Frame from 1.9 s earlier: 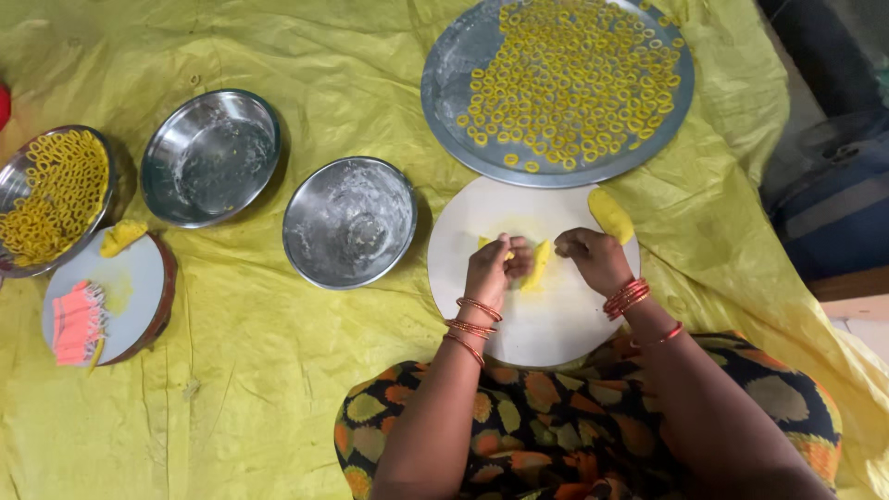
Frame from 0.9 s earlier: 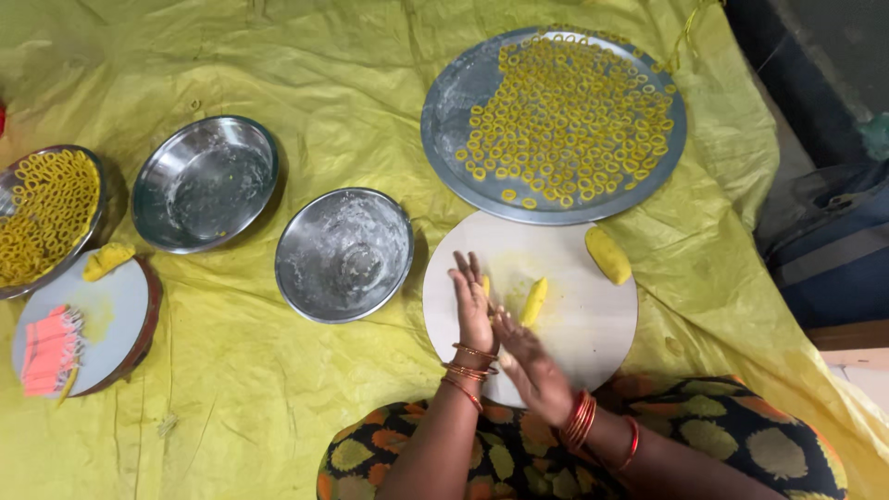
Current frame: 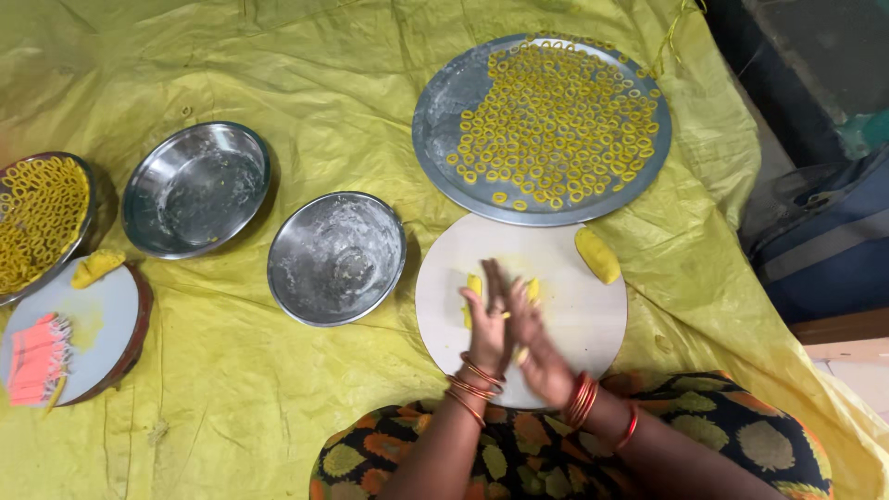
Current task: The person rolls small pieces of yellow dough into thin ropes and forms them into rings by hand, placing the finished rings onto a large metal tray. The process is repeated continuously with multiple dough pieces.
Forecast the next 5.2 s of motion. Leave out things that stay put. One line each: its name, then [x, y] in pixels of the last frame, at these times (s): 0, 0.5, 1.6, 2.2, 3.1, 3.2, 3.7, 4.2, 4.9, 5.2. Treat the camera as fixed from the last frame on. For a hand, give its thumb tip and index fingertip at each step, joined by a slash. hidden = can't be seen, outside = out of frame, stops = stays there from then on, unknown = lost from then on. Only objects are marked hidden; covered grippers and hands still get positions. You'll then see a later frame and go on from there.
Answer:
small piece of yellow dough: [506, 315] [483, 324] hidden hidden hidden hidden [472, 331] [468, 332] [492, 318] [503, 311]
left hand: [456, 293]/[485, 258] [423, 287]/[452, 249] [453, 289]/[479, 252] [453, 290]/[479, 259] [425, 287]/[467, 254] [427, 285]/[474, 253] [421, 285]/[466, 249] [417, 288]/[463, 253] [426, 287]/[480, 249] [439, 291]/[509, 263]
right hand: [517, 353]/[512, 298] [495, 375]/[501, 312] [503, 366]/[509, 297] [500, 354]/[505, 298] [490, 406]/[485, 341] [490, 389]/[490, 321] [473, 405]/[473, 329] [480, 411]/[476, 334] [480, 388]/[485, 320] [519, 320]/[510, 269]

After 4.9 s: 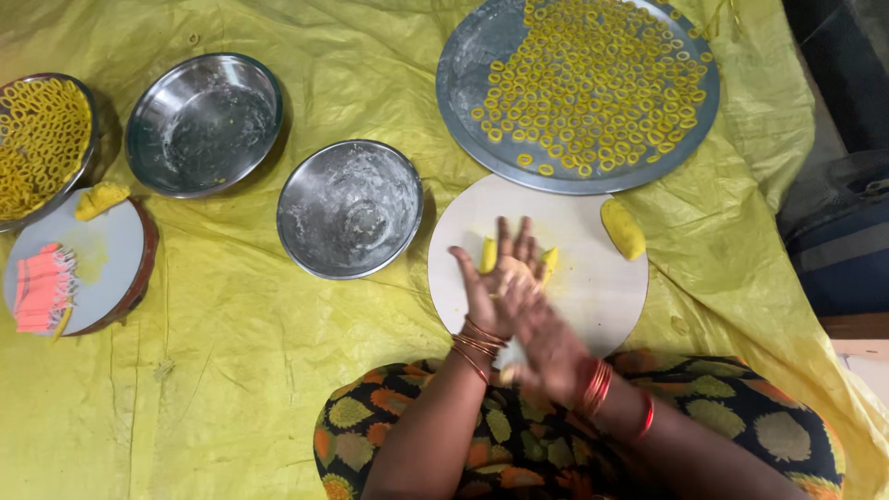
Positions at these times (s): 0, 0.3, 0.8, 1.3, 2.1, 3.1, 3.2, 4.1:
small piece of yellow dough: [517, 287] [529, 281] [498, 280] [502, 281] [506, 287] [496, 290] [488, 295] [497, 301]
left hand: [447, 249]/[507, 213] [461, 254]/[538, 230] [445, 251]/[508, 218] [449, 255]/[507, 227] [454, 256]/[507, 225] [439, 255]/[491, 220] [425, 254]/[476, 217] [448, 255]/[495, 221]
right hand: [496, 356]/[506, 288] [549, 291]/[543, 237] [520, 358]/[512, 286] [513, 356]/[518, 276] [503, 329]/[521, 259] [505, 355]/[518, 281] [502, 375]/[509, 297] [504, 377]/[507, 296]

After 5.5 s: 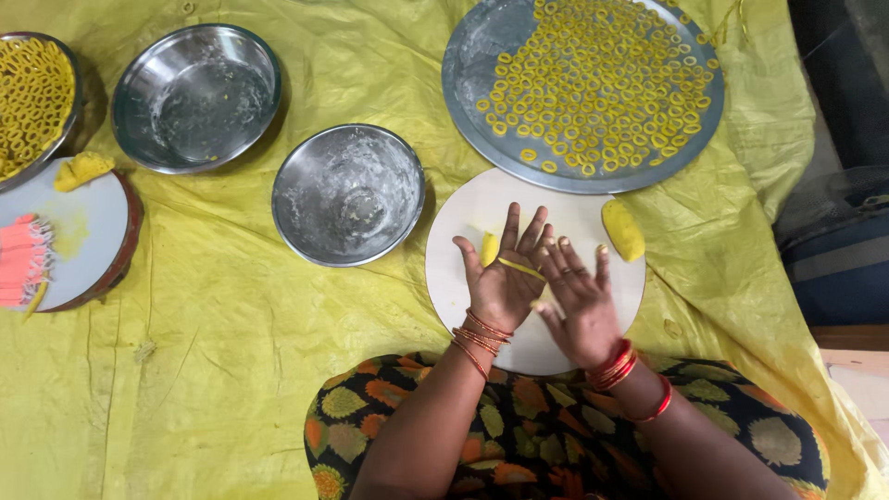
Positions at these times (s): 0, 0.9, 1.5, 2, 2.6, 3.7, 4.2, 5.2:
small piece of yellow dough: [521, 268] [502, 281] [508, 270] [506, 272] [505, 288] [528, 276] [541, 260] [560, 274]
left hand: [451, 235]/[518, 202] [434, 238]/[483, 207] [446, 240]/[498, 210] [448, 241]/[499, 211] [445, 241]/[495, 200] [461, 237]/[529, 216] [470, 234]/[529, 214] [549, 268]/[552, 250]
right hand: [533, 304]/[542, 250] [544, 335]/[535, 273] [511, 334]/[537, 260] [510, 338]/[533, 263] [516, 366]/[529, 285] [535, 316]/[543, 264] [548, 289]/[553, 266] [574, 275]/[571, 254]

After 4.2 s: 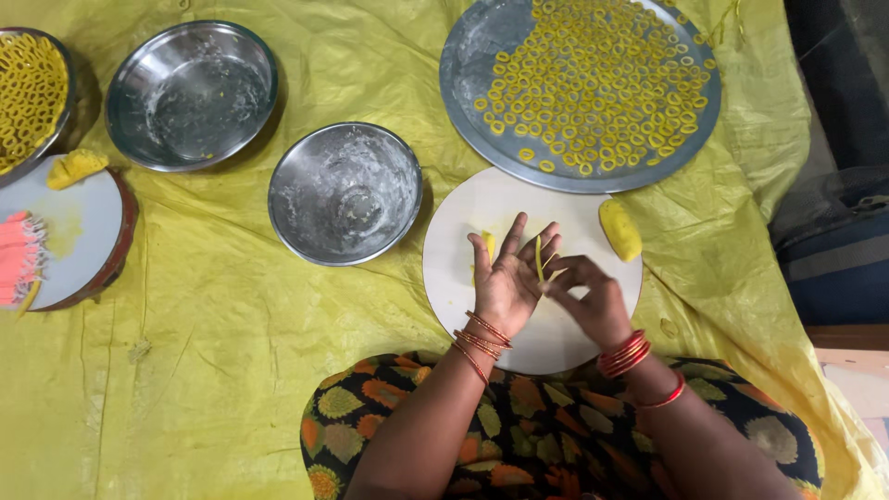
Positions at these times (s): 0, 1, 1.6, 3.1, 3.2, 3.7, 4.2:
small piece of yellow dough: [539, 260] [558, 274] [563, 270] [560, 279] [560, 281] [561, 287] [567, 279]
left hand: [468, 233]/[528, 213] [547, 268]/[550, 249] [555, 272]/[557, 266] [553, 277]/[553, 265] [554, 277]/[555, 266] [550, 280]/[555, 264] [537, 261]/[549, 265]
right hand: [547, 289]/[551, 266] [572, 275]/[569, 253] [573, 270]/[590, 242] [568, 281]/[578, 248] [566, 284]/[577, 252] [567, 288]/[575, 253] [574, 272]/[579, 246]

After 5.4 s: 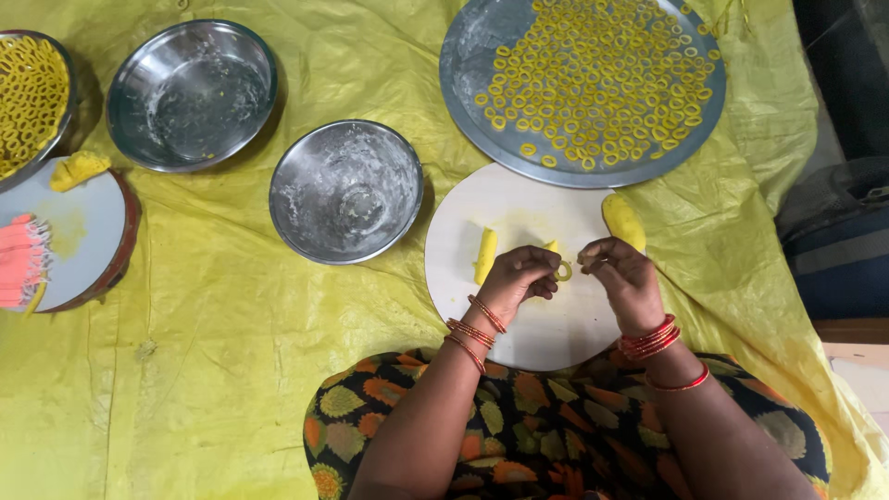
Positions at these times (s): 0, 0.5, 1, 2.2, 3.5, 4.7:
small piece of yellow dough: [563, 271] [558, 267] [556, 272] [573, 246] [613, 173] hidden
left hand: [549, 265]/[556, 264] [547, 255]/[554, 262] [553, 259]/[552, 270] [538, 250]/[540, 242] [524, 240]/[527, 233] [519, 235]/[525, 231]
right hand: [590, 264]/[586, 255] [568, 273]/[568, 269] [568, 277]/[567, 269] [590, 250]/[584, 238] [618, 170]/[620, 166] [574, 305]/[578, 306]

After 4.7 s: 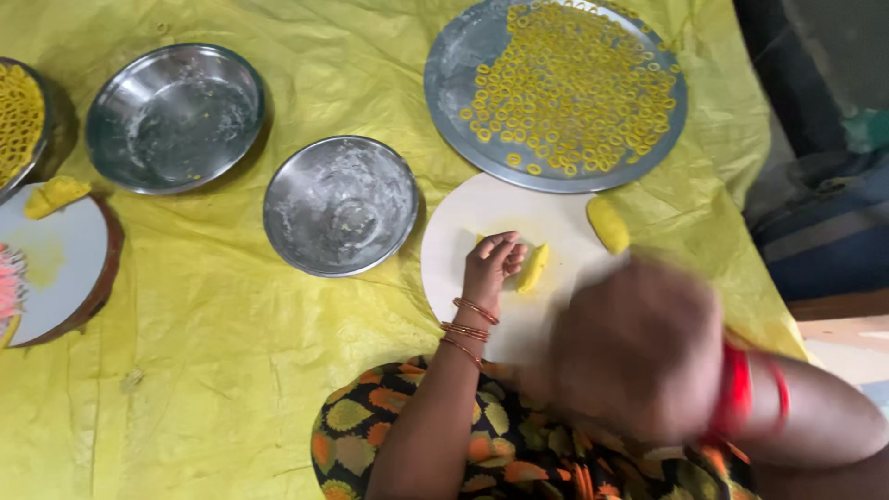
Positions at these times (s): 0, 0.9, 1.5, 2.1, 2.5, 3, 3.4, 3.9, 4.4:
left hand: [511, 240]/[516, 236] [516, 252]/[521, 244] [512, 252]/[524, 253] [538, 278]/[529, 270] [532, 286]/[521, 268] [536, 293]/[522, 271] [536, 300]/[517, 277] [530, 286]/[519, 272] [530, 286]/[530, 259]
right hand: [582, 298]/[588, 299] [568, 251]/[563, 237] [534, 283]/[532, 274] [568, 253]/[568, 245] [564, 255]/[557, 254] [539, 271]/[544, 260] [538, 274]/[545, 269] [553, 255]/[553, 257] [550, 265]/[553, 256]

